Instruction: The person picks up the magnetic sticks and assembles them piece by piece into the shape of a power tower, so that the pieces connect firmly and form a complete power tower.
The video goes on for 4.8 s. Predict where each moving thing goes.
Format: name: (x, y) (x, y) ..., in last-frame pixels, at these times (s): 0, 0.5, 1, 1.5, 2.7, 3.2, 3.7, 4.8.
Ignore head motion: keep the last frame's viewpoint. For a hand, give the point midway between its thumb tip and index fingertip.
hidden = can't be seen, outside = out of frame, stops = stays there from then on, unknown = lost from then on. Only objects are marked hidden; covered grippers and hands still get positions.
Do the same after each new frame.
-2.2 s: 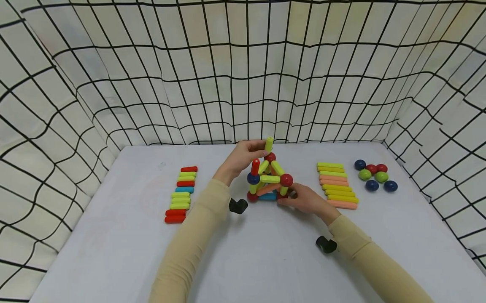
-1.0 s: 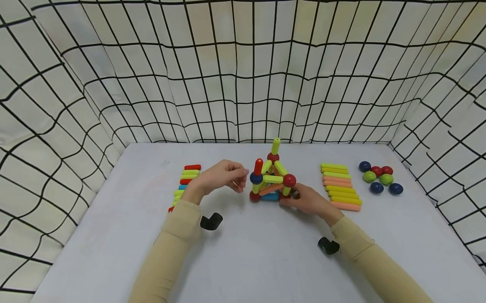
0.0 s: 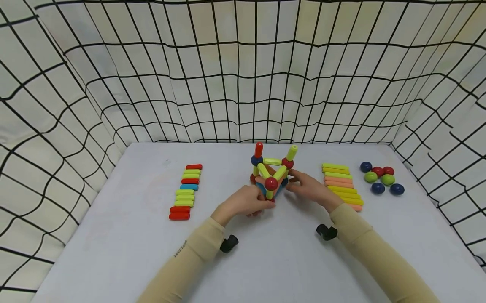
short lime-green stick: (292, 153) (292, 169) (287, 172) stops
short red stick: (179, 216) (179, 216) (180, 217) (181, 217) (242, 156) (254, 157) stops
left hand: (256, 208) (245, 189) (201, 199) (168, 216) (234, 158) (245, 159) (248, 163) (251, 165)
right hand: (276, 178) (273, 194) (271, 199) (271, 199) (270, 197) (269, 196) (273, 195) (365, 185)

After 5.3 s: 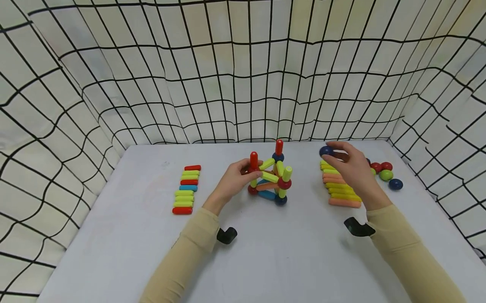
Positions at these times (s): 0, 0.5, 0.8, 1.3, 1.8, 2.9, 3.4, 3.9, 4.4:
short lime-green stick: (287, 174) (289, 176) (292, 177) (293, 176) (293, 177) (296, 163) stops
short red stick: (254, 159) (255, 161) (256, 163) (257, 164) (258, 165) (260, 165) (266, 167) stops
dark blue ball: (327, 152) (286, 139) (281, 138) (282, 139) (282, 139) (273, 133) stops
dark blue ball: (396, 184) (396, 184) (396, 184) (396, 184) (393, 185) (366, 164) (308, 152) (301, 149) (301, 149)
left hand: (253, 168) (254, 171) (255, 172) (255, 173) (257, 176) (256, 174) (261, 175) stops
right hand: (315, 150) (276, 139) (272, 138) (300, 141) (381, 170) (352, 162) (299, 150) (292, 147) (320, 147)

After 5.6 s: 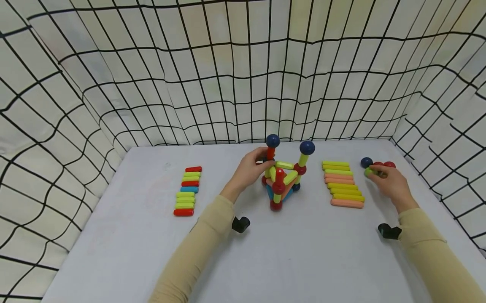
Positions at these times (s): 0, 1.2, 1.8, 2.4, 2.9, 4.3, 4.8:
short lime-green stick: (303, 160) (291, 159) (291, 157) (292, 158) (292, 158) (291, 157) hidden
short red stick: (279, 177) (295, 187) (298, 186) (292, 186) (288, 185) stops
dark blue ball: (273, 141) (266, 160) (268, 161) (265, 156) stops
dark blue ball: (307, 147) (294, 146) stops
green ball: (369, 172) (328, 164) (302, 174) (295, 173) (292, 172) stops
long peach stick: (347, 204) (347, 204) (347, 204) (347, 204) (346, 204) (300, 170) (295, 167)
left hand: (264, 156) (257, 182) (259, 182) (256, 177) stops
right hand: (359, 171) (319, 163) (292, 172) (331, 179) (343, 203) (288, 166) (283, 165)

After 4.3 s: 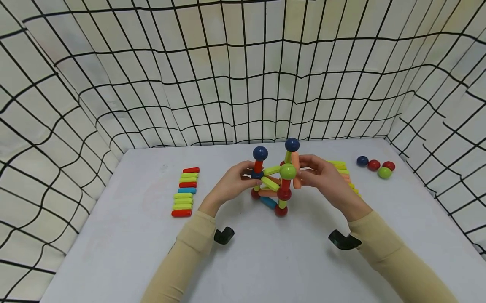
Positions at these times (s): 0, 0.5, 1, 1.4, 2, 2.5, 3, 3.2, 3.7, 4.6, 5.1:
short lime-green stick: (288, 157) hidden hidden hidden (269, 149) (259, 164) stops
short red stick: (286, 184) (286, 185) (286, 184) (286, 185) (294, 169) (287, 152) stops
dark blue ball: (260, 153) (260, 154) (260, 153) (260, 154) (263, 159) (291, 165) stops
dark blue ball: (292, 145) (291, 145) (290, 144) (291, 145) (272, 136) (259, 151) stops
green ball: (288, 172) (288, 172) (288, 172) (288, 172) (297, 155) (290, 141) stops
long peach stick: (296, 169) (292, 166) (288, 162) (288, 162) (281, 156) (275, 158) stops
long yellow stick: (346, 196) (346, 196) (346, 196) (346, 196) (346, 196) (346, 196) (346, 196) (344, 196) (336, 197) (292, 161) (287, 157)
left hand: (252, 175) (252, 175) (252, 175) (251, 175) (252, 182) (268, 195) (248, 153) (251, 150) stops
right hand: (285, 165) (280, 165) (276, 164) (284, 185) (288, 181) (287, 171) (329, 195) (335, 199) (326, 199) (282, 162) (277, 162)

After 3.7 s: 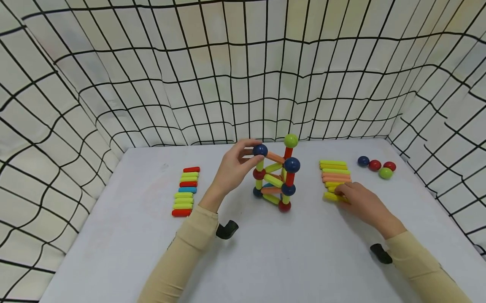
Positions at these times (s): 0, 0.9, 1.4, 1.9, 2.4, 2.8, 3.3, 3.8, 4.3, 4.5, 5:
magnetic stick-and-ball tower: (276, 178) (276, 177) (276, 178) (276, 178) (272, 174) (269, 174) (267, 173) (265, 174) stops
short lime-green stick: (260, 165) (260, 165) (260, 165) (260, 162) (255, 168) (264, 177) (263, 177) (266, 180) (270, 184) stops
short red stick: (289, 153) (287, 153) (285, 153) (286, 153) (272, 149) (252, 152) (252, 151) (249, 156) (246, 162) stops
dark blue ball: (292, 165) (291, 165) (291, 166) (291, 167) (292, 158) (286, 145) (286, 144) (283, 145) stops
dark blue ball: (260, 151) (260, 151) (260, 151) (260, 151) (256, 155) (265, 164) (265, 164) (267, 167) (271, 170) stops
green ball: (291, 141) (292, 140) (290, 140) (290, 140) (275, 135) (252, 140) (253, 138) (248, 144) (246, 149) stops
long peach stick: (276, 158) (275, 158) (275, 157) (275, 158) (268, 157) (262, 159) (255, 163) (254, 167) (256, 172) stops
long yellow stick: (337, 198) (294, 161) (289, 157) (290, 156) (281, 157) (267, 154) (269, 153) (265, 155) (263, 159) stops
long yellow stick: (347, 192) (347, 192) (347, 192) (347, 192) (347, 192) (347, 192) (339, 191) (339, 197) (300, 182) (286, 175) (278, 170)
left hand: (252, 151) (252, 151) (253, 151) (253, 159) (248, 172) (249, 179) (242, 139) (243, 145) stops
right hand: (326, 199) (283, 162) (278, 162) (285, 178) (282, 181) (281, 167) (320, 188) (327, 198) (289, 174) (276, 168) (268, 165)

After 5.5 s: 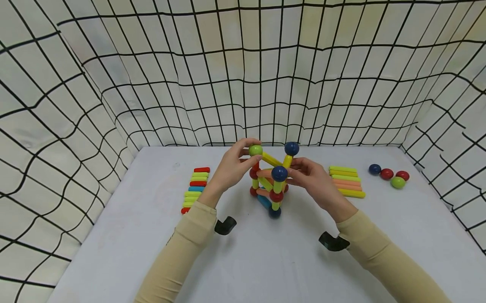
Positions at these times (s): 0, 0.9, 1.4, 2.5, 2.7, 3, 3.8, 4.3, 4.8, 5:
short lime-green stick: (278, 187) (276, 185) (258, 175) (259, 175) (259, 174) (259, 174) (259, 175) (259, 175) (257, 174) (255, 169)
short red stick: (256, 164) (258, 161) (270, 152) (270, 152) (270, 152) (270, 152) (270, 153) (270, 153) (273, 154) (278, 155)
dark blue ball: (292, 148) (295, 148) (295, 160) (296, 159) (296, 160) (295, 159) (295, 160) (295, 160) (295, 164) (289, 168)
dark blue ball: (279, 173) (278, 172) (258, 161) (259, 161) (259, 161) (258, 161) (258, 161) (258, 161) (257, 160) (255, 156)
green ball: (256, 151) (258, 148) (272, 138) (272, 138) (272, 138) (272, 138) (271, 139) (272, 139) (275, 140) (282, 141)
long peach stick: (265, 174) (265, 171) (268, 161) stops
long yellow stick: (273, 161) (273, 159) (280, 157) stops
long yellow stick: (286, 167) (287, 165) (276, 172) (276, 173) (276, 172) (276, 172) (275, 172) (275, 172) (274, 174) (270, 173)
short red stick: (185, 210) (185, 210) (185, 210) (196, 216) (209, 208) (235, 176) (262, 149) (262, 148) (263, 148) (267, 146)
left hand: (252, 150) (249, 175) (243, 171) (190, 215) (203, 205) (227, 172) (252, 145) (242, 161) (244, 186) (244, 182)
right hand: (276, 167) (279, 180) (279, 191) (281, 197) (280, 197) (279, 197) (279, 197) (279, 197) (279, 200) (276, 205)

